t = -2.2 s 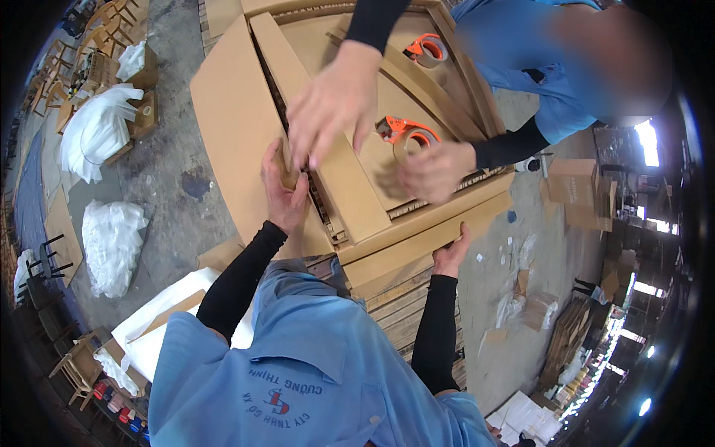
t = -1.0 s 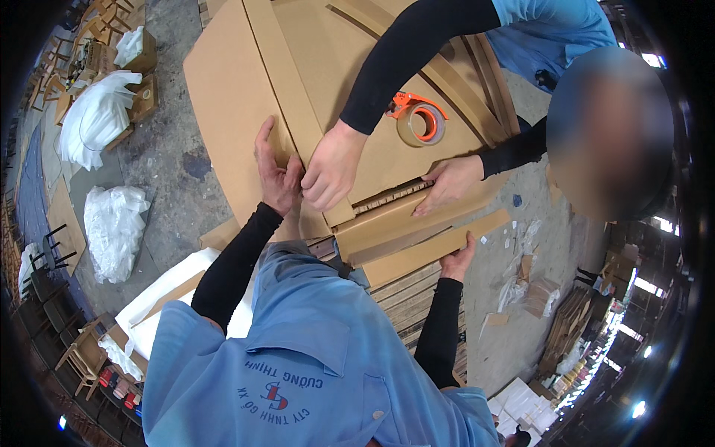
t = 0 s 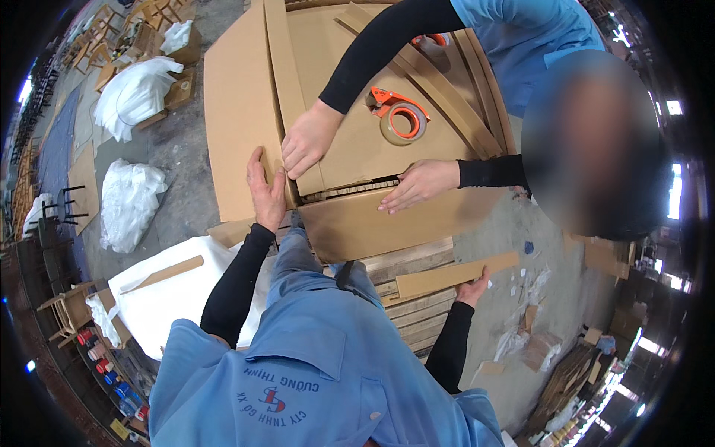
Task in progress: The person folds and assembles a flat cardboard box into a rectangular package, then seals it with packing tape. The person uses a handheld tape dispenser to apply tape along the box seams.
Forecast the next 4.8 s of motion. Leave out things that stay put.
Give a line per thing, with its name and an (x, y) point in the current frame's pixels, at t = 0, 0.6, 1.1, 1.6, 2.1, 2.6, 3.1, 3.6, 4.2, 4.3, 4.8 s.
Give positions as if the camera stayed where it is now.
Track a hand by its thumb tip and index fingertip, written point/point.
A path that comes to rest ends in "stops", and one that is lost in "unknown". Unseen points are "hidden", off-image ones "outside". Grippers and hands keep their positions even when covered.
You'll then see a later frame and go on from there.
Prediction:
long cardboard edge strip: (458, 275) (457, 267) (462, 262) (456, 271) (452, 270) (461, 271) (466, 277) (477, 278) (482, 252) (481, 249) (476, 245)
left hand: (280, 169)/(262, 151) (278, 171)/(260, 157) (283, 170)/(265, 158) (285, 170)/(268, 158) (288, 172)/(271, 161) (332, 172)/(318, 162) (328, 157)/(323, 144) (325, 153)/(319, 144) (371, 149)/(361, 139) (370, 141)/(357, 129) (324, 91)/(297, 79)
right hand: (487, 266)/(477, 263) (483, 255)/(473, 254) (489, 253)/(480, 250) (480, 263)/(471, 258) (477, 259)/(468, 252) (487, 261)/(480, 255) (491, 268)/(484, 265) (502, 265)/(504, 260) (501, 236)/(505, 232) (498, 230)/(503, 229) (491, 228)/(494, 229)

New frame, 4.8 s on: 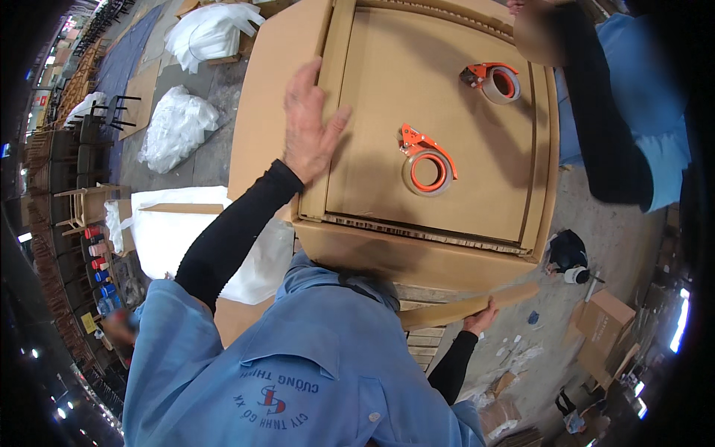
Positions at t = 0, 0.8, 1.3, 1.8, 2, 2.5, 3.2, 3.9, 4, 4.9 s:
long cardboard edge strip: (471, 307) (566, 289) (438, 231) (434, 217) (412, 222) (450, 229) (450, 232) (450, 232) (451, 227) (439, 242)
left hand: (357, 115)/(335, 91) (297, 152)/(276, 131) (308, 185)/(294, 168) (307, 183)/(301, 179) (304, 185)/(300, 181) (343, 208)/(340, 187) (332, 183)/(329, 155) (326, 175)/(313, 157) (330, 182)/(318, 163) (335, 174)/(322, 155)
right hand: (493, 299)/(496, 300) (547, 329)/(571, 302) (444, 255)/(439, 213) (442, 236)/(430, 201) (419, 242)/(408, 206) (405, 240)/(396, 207) (394, 243)/(386, 207) (461, 255)/(450, 213) (463, 249)/(449, 207) (459, 262)/(452, 226)

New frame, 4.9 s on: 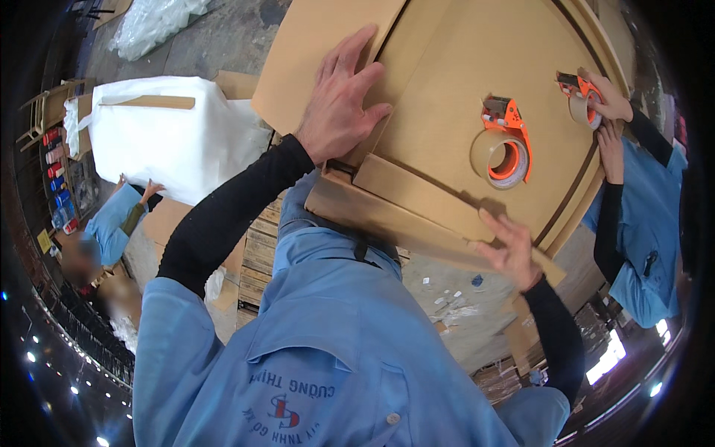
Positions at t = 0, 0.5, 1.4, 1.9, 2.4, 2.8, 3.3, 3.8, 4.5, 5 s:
long cardboard edge strip: (464, 218) (462, 218) (463, 196) (448, 203) (463, 223) (463, 195) (498, 216) (502, 216) (501, 226) (496, 221)
left hand: (382, 107)/(375, 78) (384, 106)/(371, 77) (388, 100)/(384, 75) (376, 53)/(371, 49) (372, 178)/(366, 149) (364, 165)/(352, 133) (491, 239)/(504, 219) (500, 227)/(510, 206) (495, 246)/(509, 224) (490, 235)/(501, 216)
right hand: (478, 247)/(483, 207) (478, 246)/(480, 207) (486, 235)/(486, 194) (461, 239)/(464, 199) (496, 231)/(541, 204) (574, 222)/(597, 221) (534, 251)/(534, 237) (525, 250)/(528, 243) (521, 260)/(537, 249) (535, 256)/(535, 246)

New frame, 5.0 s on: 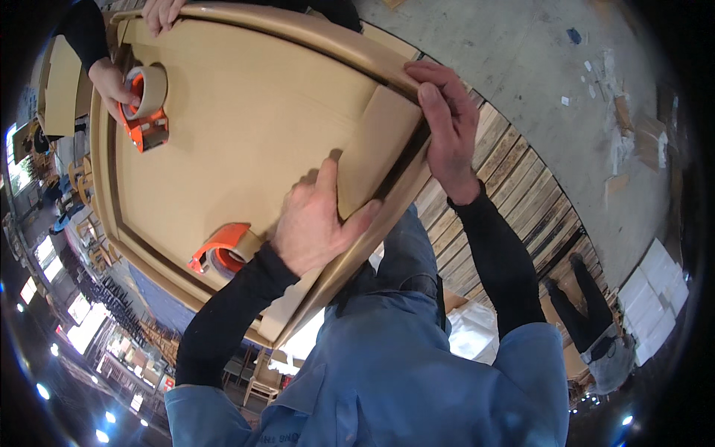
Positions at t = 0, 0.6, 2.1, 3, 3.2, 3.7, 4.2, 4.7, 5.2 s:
large cardboard box: (257, 156) (257, 156) (257, 156) (257, 156) (257, 156) (257, 156) (257, 156) (257, 156) (261, 117)
long cardboard edge strip: (335, 201) (323, 203) (313, 215) (323, 212) (332, 210) stops
left hand: (360, 206)/(335, 181) (352, 170)/(330, 180) (399, 145)/(375, 116) (403, 158)/(384, 122) (406, 146)/(366, 128) (390, 122)/(360, 118) (391, 117)/(353, 94) (365, 228)/(335, 231) (258, 323)/(263, 319)
right hand: (423, 92)/(412, 78) (400, 95)/(405, 66) (423, 94)/(402, 71) (420, 116)/(416, 86) (419, 105)/(412, 82) (423, 88)/(412, 70) (426, 86)/(412, 67) (439, 73)/(428, 53) (263, 194)/(240, 143)

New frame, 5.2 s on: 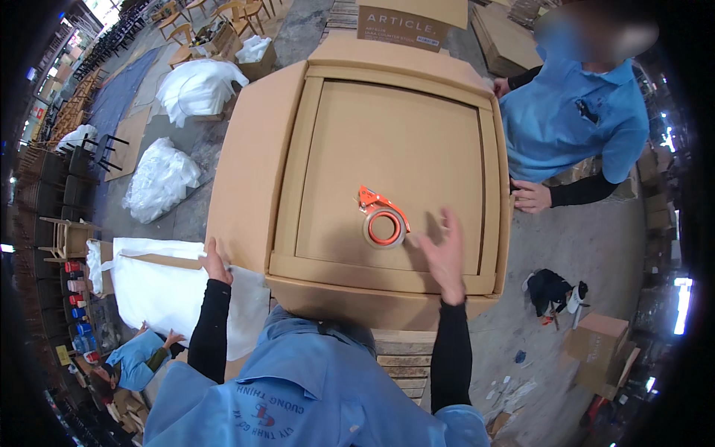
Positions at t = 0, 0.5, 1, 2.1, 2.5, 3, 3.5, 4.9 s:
large cardboard box: (380, 184) (373, 178) (382, 183) (362, 205) (389, 176) (381, 187) (360, 188) (375, 182)
orange tape dispenser: (383, 220) (433, 257) (403, 350) outside (333, 215) (363, 240) (354, 244) (376, 252)
left hand: (211, 238)/(208, 241) (206, 263)/(204, 246) (303, 285)/(296, 279) (194, 237)/(197, 229) (202, 238)/(199, 226) (234, 219)/(240, 205) (207, 74)/(218, 71) (343, 182)/(341, 165)
right hand: (421, 235)/(443, 213) (437, 258)/(438, 250) (410, 347)/(404, 337) (400, 429)/(408, 404) (350, 208)/(362, 189) (370, 235)/(372, 229) (375, 241)/(368, 232) (369, 238)/(381, 224)

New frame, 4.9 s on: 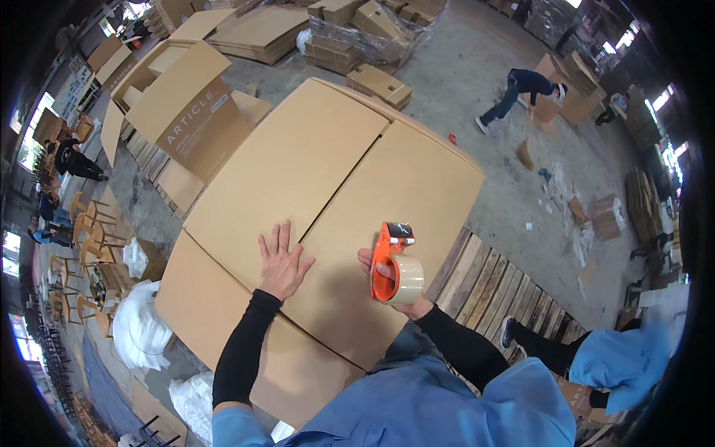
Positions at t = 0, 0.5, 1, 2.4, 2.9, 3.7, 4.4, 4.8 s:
large cardboard box: (324, 229) (342, 198) (349, 194) (339, 204) (338, 202) (356, 193) (354, 194) (337, 195)
orange tape dispenser: (395, 266) (497, 195) (511, 169) (424, 163) (417, 170) (343, 185) stops
left hand: (311, 259)/(295, 252) (312, 258)/(290, 258) (308, 258)/(288, 260) (417, 273)/(403, 273) (425, 276)/(401, 269) (432, 279)/(406, 268) (431, 285)/(406, 290) (423, 255)/(413, 267)
right hand: (379, 265)/(369, 247) (490, 188)/(486, 188) (500, 176)/(484, 169) (406, 166)/(389, 153) (401, 169)/(387, 156) (343, 182)/(335, 164) (413, 153)/(396, 139) (313, 128)/(296, 96)

